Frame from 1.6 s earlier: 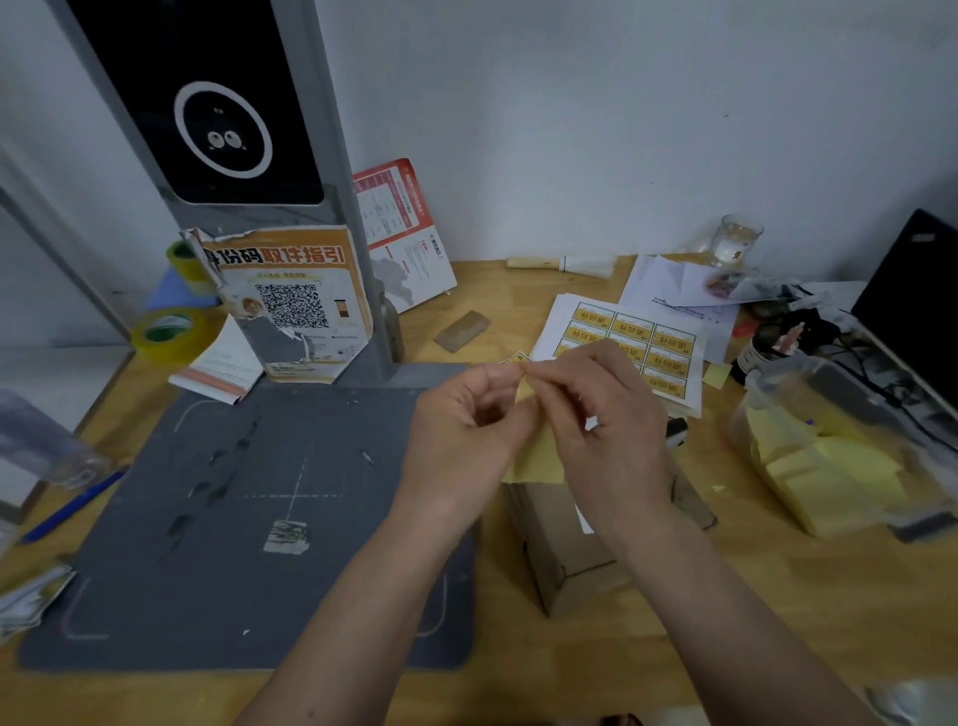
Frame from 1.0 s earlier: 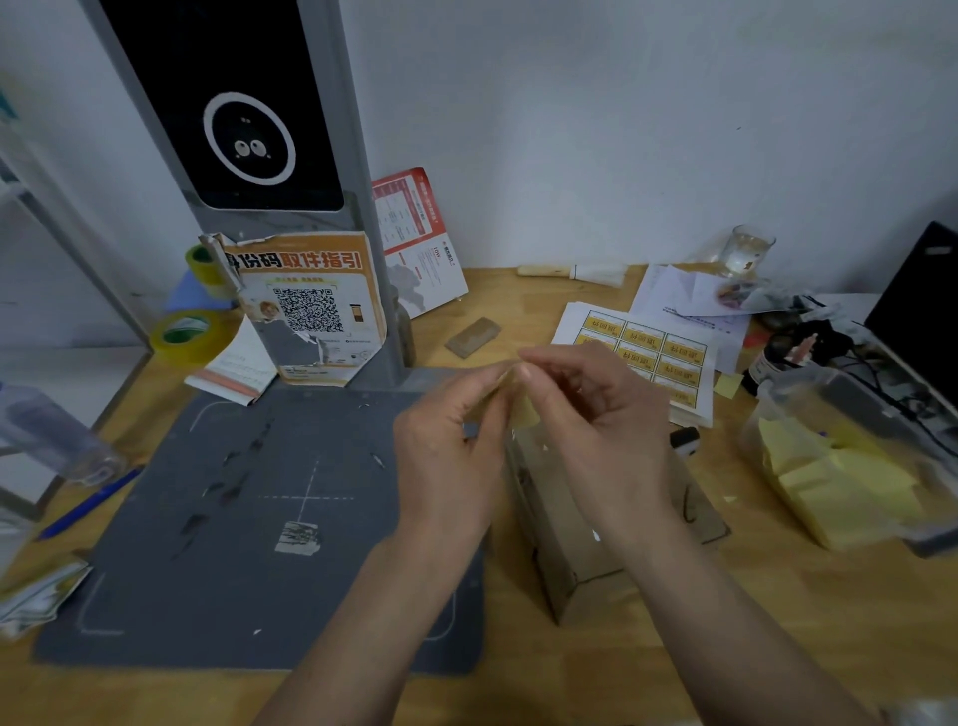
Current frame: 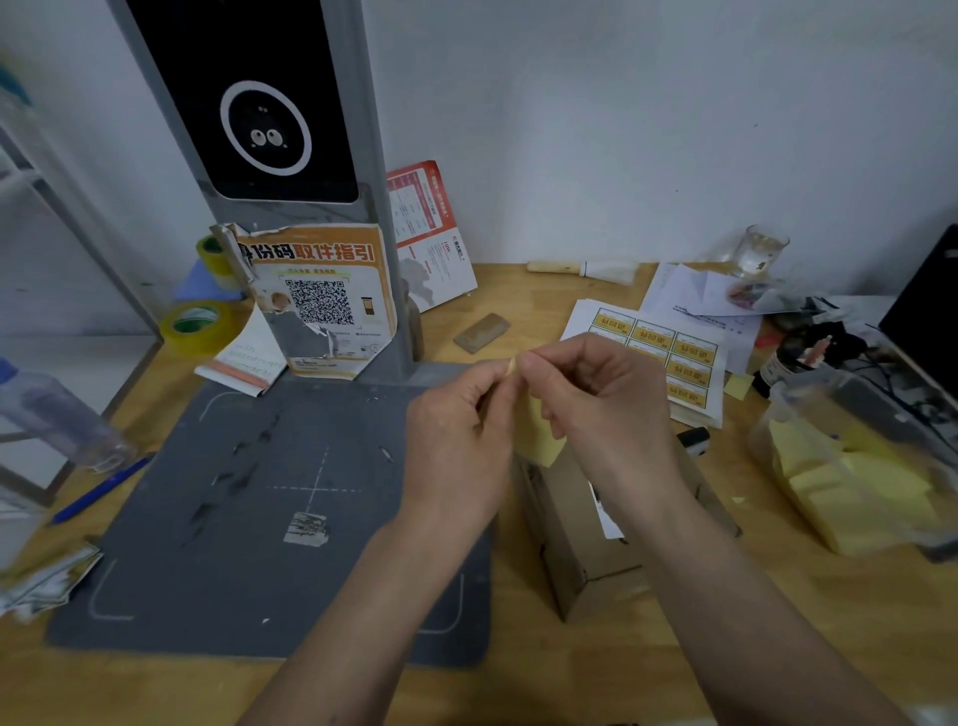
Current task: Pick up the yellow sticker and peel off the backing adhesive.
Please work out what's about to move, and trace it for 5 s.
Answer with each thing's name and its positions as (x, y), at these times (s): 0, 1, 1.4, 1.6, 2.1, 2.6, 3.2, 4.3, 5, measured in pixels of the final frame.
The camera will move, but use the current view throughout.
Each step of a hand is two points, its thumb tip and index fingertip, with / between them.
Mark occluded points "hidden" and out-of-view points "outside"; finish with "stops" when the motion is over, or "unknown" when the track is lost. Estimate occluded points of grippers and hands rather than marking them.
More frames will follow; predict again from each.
yellow printed sticker: (534, 419) (532, 406) (535, 432) (531, 428) (527, 434) (533, 422) (530, 433) (523, 423) (535, 442)
pale yellow backing paper: (534, 424) hidden hidden hidden hidden hidden hidden hidden (524, 445)
left hand: (516, 368)/(541, 385) (525, 377)/(550, 347) (533, 377)/(556, 359) (529, 381)/(547, 367) (525, 377)/(544, 369) (534, 378)/(554, 373) (524, 382)/(548, 373) (520, 382)/(533, 363) (529, 378)/(536, 376)
right hand: (522, 359)/(519, 366) (542, 355)/(536, 350) (541, 363)/(538, 362) (539, 364)/(535, 370) (535, 370)/(528, 370) (536, 374)/(534, 371) (533, 378)/(528, 371) (536, 372)/(535, 373) (534, 383)/(525, 391)

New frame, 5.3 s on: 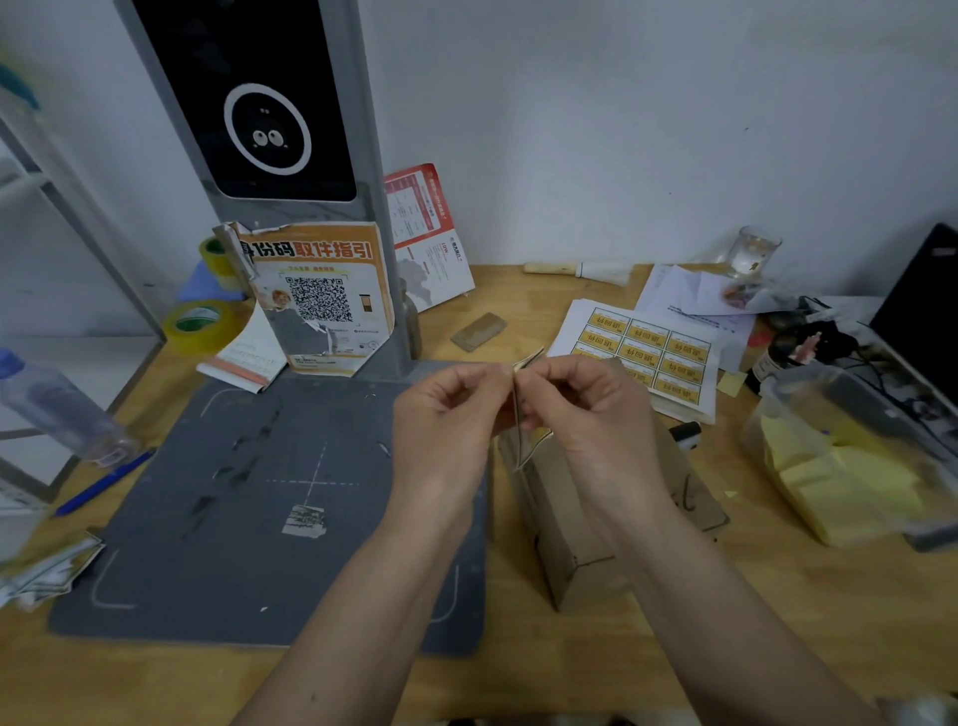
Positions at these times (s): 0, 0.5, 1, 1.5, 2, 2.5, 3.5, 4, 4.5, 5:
yellow printed sticker: (530, 412) (540, 393) (533, 379) (542, 375) (541, 377) (542, 352) (775, 326) (934, 298) outside (875, 354)
pale yellow backing paper: (518, 415) (525, 392) (512, 374) (516, 362) (514, 361) (505, 368) (644, 355) (741, 372) (867, 449) (867, 449)
left hand: (509, 373)/(524, 380) (520, 365)/(538, 380) (502, 369)/(519, 383) (502, 366)/(521, 374) (525, 356)/(518, 369) (499, 368)/(495, 380) (645, 354)/(644, 357) (754, 371)/(743, 363) (889, 415)/(866, 408) (784, 341)/(790, 370)
right hand: (521, 380)/(515, 383) (528, 382)/(527, 383) (542, 379)/(536, 381) (544, 369)/(535, 378) (534, 373)/(532, 383) (556, 367)/(555, 379) (788, 328)/(804, 352) (929, 310)/(920, 331) outside (865, 390)/(886, 382)

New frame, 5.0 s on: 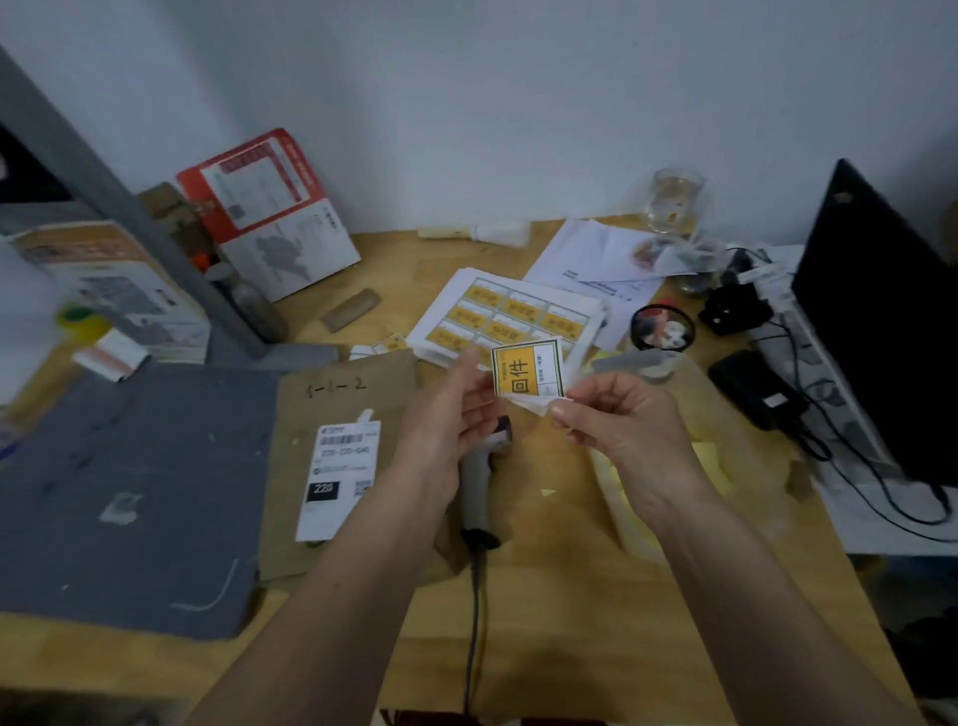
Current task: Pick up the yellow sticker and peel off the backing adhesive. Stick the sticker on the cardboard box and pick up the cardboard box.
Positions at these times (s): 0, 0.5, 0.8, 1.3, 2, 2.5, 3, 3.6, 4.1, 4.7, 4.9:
yellow printed sticker: (527, 373) (378, 380) (307, 392) (300, 390) (351, 385) (359, 382) (356, 383) (356, 383) (356, 383) (331, 361) (364, 325)
brown cardboard box: (347, 470) (347, 470) (347, 470) (347, 470) (347, 470) (347, 470) (347, 470) (347, 470) (347, 470) (336, 448) (342, 421)
left hand: (478, 348)/(501, 379) (377, 397)/(379, 411) (271, 381)/(278, 402) (287, 374)/(274, 383) (332, 415)/(335, 375) (341, 432)/(339, 380) (332, 425)/(318, 378) (347, 395)/(344, 354) (325, 389)/(314, 346) (232, 445)/(281, 465) (237, 393)/(288, 420)
right hand: (551, 410)/(570, 402) (378, 413)/(396, 416) (273, 439)/(323, 437) (299, 372)/(318, 389) (366, 371)/(374, 390) (375, 386)/(419, 334) (353, 431)/(373, 402) (325, 403)/(353, 364) (350, 438)/(394, 387) (388, 396)/(412, 396) (411, 400)/(434, 376)

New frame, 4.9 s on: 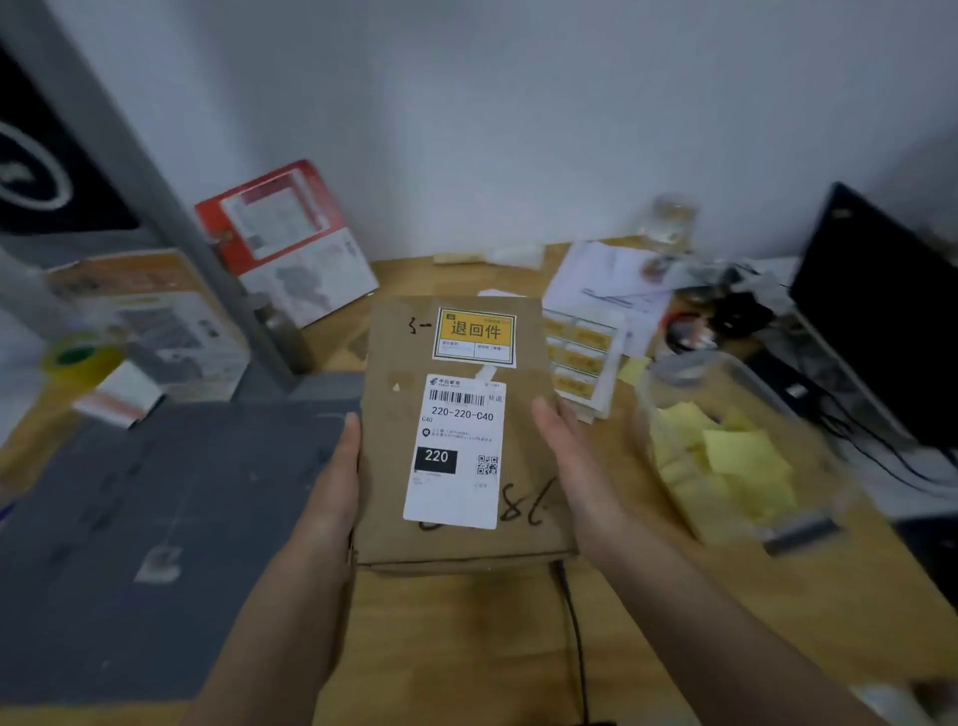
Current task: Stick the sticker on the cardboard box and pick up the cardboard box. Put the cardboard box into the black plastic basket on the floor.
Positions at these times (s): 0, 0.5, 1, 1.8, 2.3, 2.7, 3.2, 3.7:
yellow printed sticker: (476, 337) (919, 588) hidden hidden hidden hidden hidden hidden
brown cardboard box: (458, 433) (780, 660) hidden hidden hidden hidden hidden hidden
left hand: (357, 412)/(400, 438) (695, 518)/(695, 572) outside unknown
right hand: (541, 403)/(544, 381) outside/(920, 707) unknown

